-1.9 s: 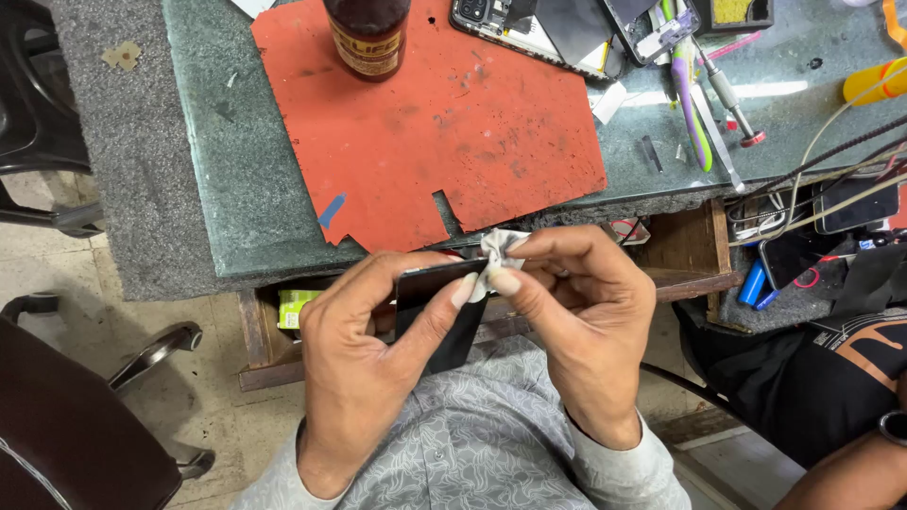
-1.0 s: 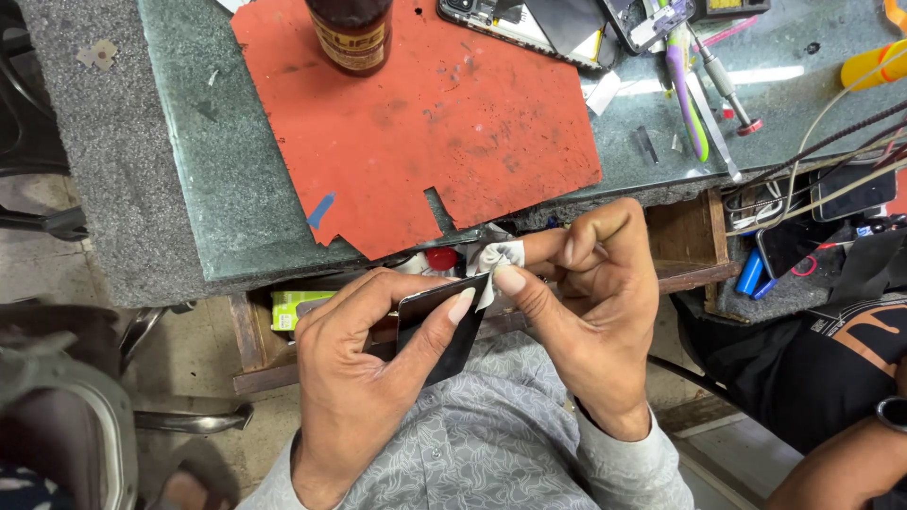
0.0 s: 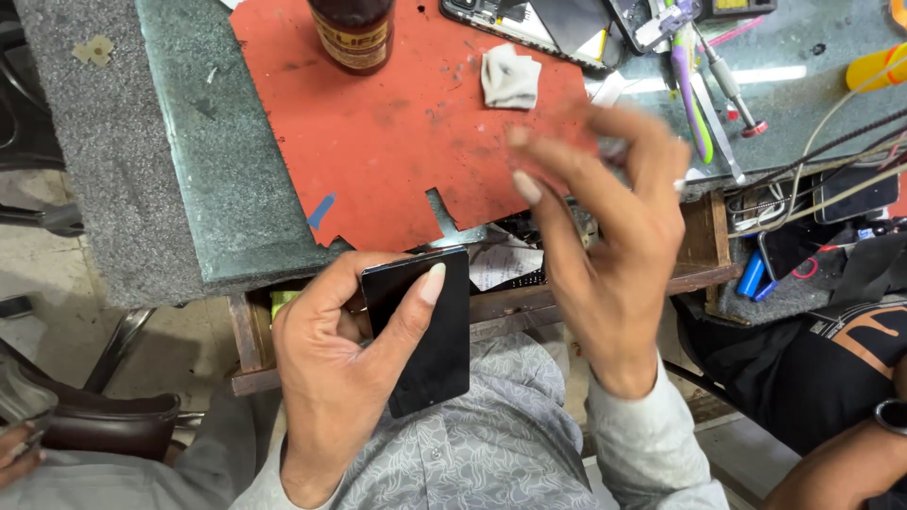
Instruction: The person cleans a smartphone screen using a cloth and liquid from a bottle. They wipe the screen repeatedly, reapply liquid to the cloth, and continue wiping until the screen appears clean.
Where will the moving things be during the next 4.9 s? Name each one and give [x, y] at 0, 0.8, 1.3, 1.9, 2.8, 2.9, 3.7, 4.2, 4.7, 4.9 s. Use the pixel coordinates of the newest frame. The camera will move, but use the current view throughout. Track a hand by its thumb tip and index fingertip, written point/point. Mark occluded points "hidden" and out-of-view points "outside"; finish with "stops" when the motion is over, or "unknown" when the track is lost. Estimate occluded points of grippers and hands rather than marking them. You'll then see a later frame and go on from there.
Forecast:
black smartphone screen: [421, 331] [426, 323] [434, 304] [444, 292] [460, 313] [460, 313] [447, 308] [449, 287] [457, 287] [458, 300]
left hand: [431, 284]/[420, 276] [441, 279]/[429, 271] [453, 271]/[437, 258] [465, 275]/[450, 257] [472, 278]/[456, 265] [471, 277]/[459, 264] [459, 270]/[444, 260] [469, 271]/[452, 250] [477, 274]/[458, 254] [476, 275]/[453, 255]
right hand: [537, 192]/[541, 157] [490, 245]/[486, 247] [497, 256]/[500, 240] [502, 257]/[508, 238] [509, 257]/[530, 246] [510, 255]/[528, 245] [528, 242]/[532, 216] [512, 256]/[515, 228] [507, 257]/[524, 234] [503, 256]/[530, 239]

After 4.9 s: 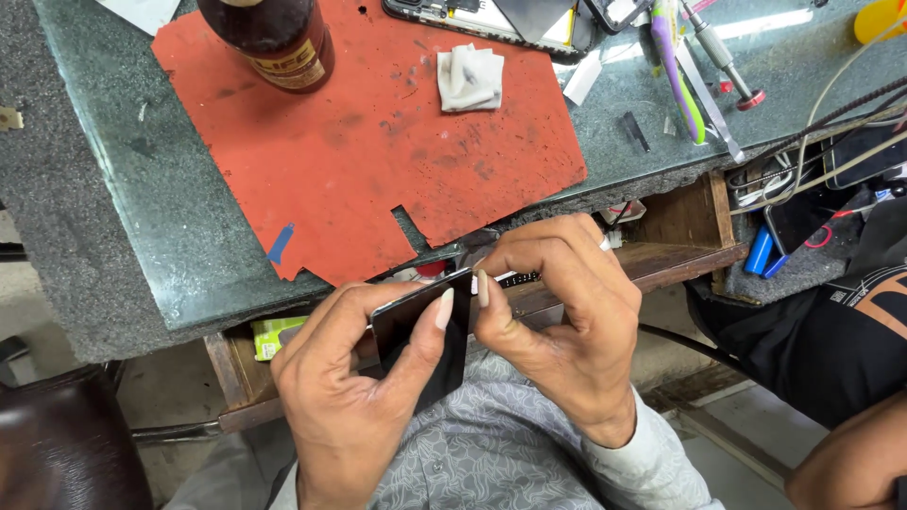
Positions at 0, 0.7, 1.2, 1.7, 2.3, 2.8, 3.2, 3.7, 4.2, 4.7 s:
black smartphone screen: [424, 340] [423, 349] [421, 355] [424, 362] [423, 358] [424, 351] [423, 349] stops
right hand: [469, 286]/[496, 266] [472, 288]/[482, 280] [491, 257]/[478, 260] [482, 290]/[479, 290] [512, 259]/[493, 247] [487, 268]/[481, 274] [503, 262]/[482, 240] [484, 272]/[480, 278] [479, 274]/[476, 273] [486, 275]/[477, 259]

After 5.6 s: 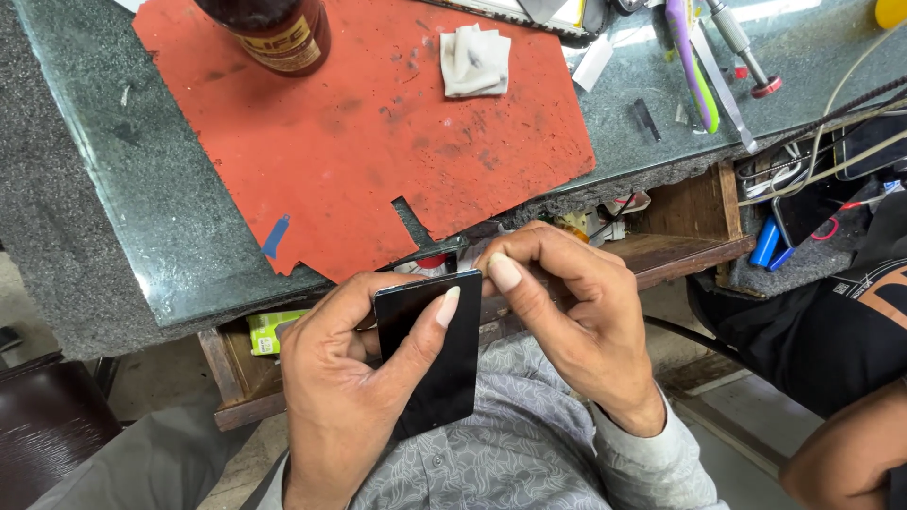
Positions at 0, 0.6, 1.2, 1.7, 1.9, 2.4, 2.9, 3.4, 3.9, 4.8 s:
black smartphone screen: [431, 351] [434, 353] [433, 347] [431, 348] [428, 337] [432, 321] [436, 323] [436, 347] [434, 357] [384, 246]
left hand: [446, 302]/[435, 288] [449, 304]/[434, 287] [450, 303]/[436, 287] [444, 299]/[431, 286] [447, 303]/[429, 283] [452, 310]/[434, 287] [457, 313]/[439, 290] [459, 307]/[434, 291] [442, 301]/[431, 284] [397, 203]/[347, 148]
right hand: [500, 268]/[487, 273] [496, 263]/[486, 270] [490, 276]/[487, 271] [504, 269]/[493, 259] [497, 280]/[495, 261] [495, 281]/[499, 264] [492, 286]/[504, 272] [491, 286]/[519, 277] [515, 275]/[523, 260] [460, 222]/[429, 167]

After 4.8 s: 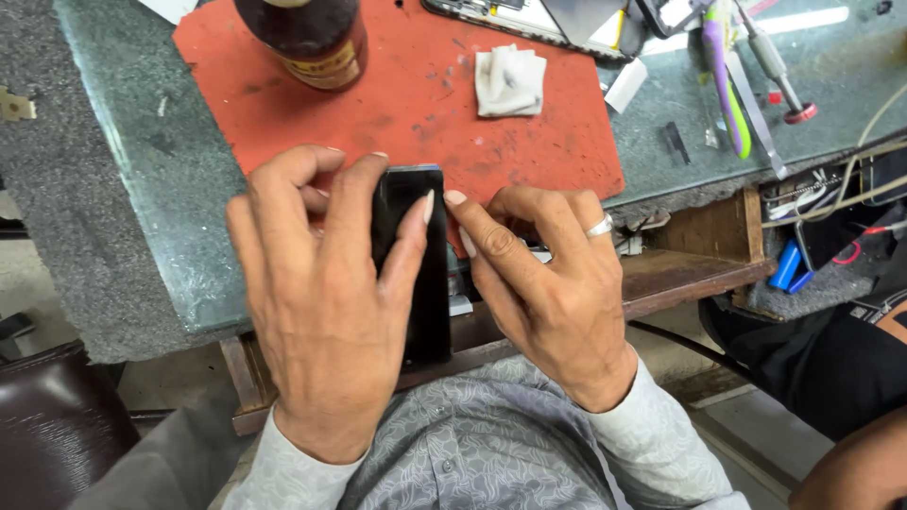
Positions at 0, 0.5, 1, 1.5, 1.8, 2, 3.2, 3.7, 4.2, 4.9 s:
black smartphone screen: [408, 266] [397, 263] [397, 261] [392, 260] [389, 261] [389, 260] [385, 258] stops
left hand: [422, 223]/[378, 170] [421, 223]/[400, 170] [422, 222]/[398, 171] [420, 219]/[397, 171] [418, 221]/[394, 169] [418, 222]/[394, 168] [415, 221]/[387, 167] stops
right hand: [482, 242]/[457, 192] [459, 223]/[440, 165] [455, 222]/[439, 164] [451, 219]/[436, 164] [451, 219]/[432, 165] [451, 220]/[431, 159] [452, 220]/[429, 160] [448, 218]/[425, 162] [449, 222]/[425, 162] [466, 213]/[432, 154]

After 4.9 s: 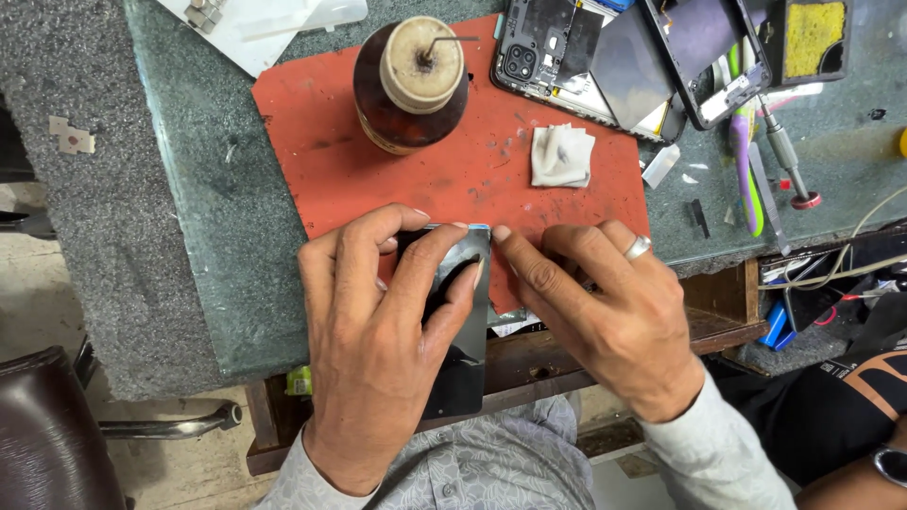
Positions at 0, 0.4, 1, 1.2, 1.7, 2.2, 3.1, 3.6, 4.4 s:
right hand: [518, 277]/[502, 226] [513, 285]/[492, 228] [510, 287]/[493, 228] [523, 271]/[502, 225] [518, 269]/[500, 229] [528, 268]/[503, 225] [539, 269]/[535, 254] [526, 277]/[535, 263] [536, 285]/[529, 264]

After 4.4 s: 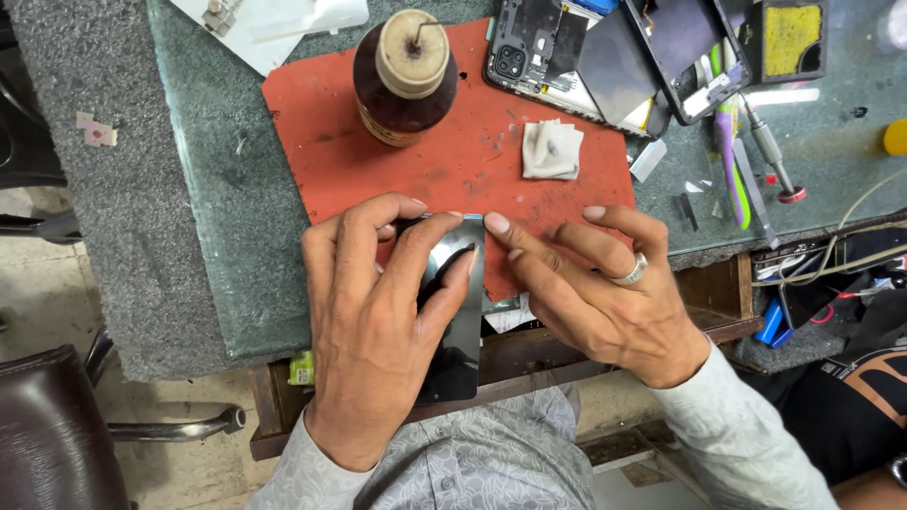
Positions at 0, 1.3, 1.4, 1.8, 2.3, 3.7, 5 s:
black smartphone screen: [437, 309] [435, 313] [439, 313] [407, 299] [392, 274] stops
left hand: [470, 269]/[450, 219] [483, 383]/[368, 345] [506, 391]/[403, 345] [442, 379]/[379, 331] [418, 348]/[362, 259] [435, 339]/[389, 245] [433, 337]/[388, 244]
right hand: [526, 270]/[517, 247] [503, 289]/[483, 258] [502, 290]/[481, 257] [503, 290]/[487, 262] [498, 288]/[481, 257] [480, 273]/[469, 252] [466, 273]/[459, 243]

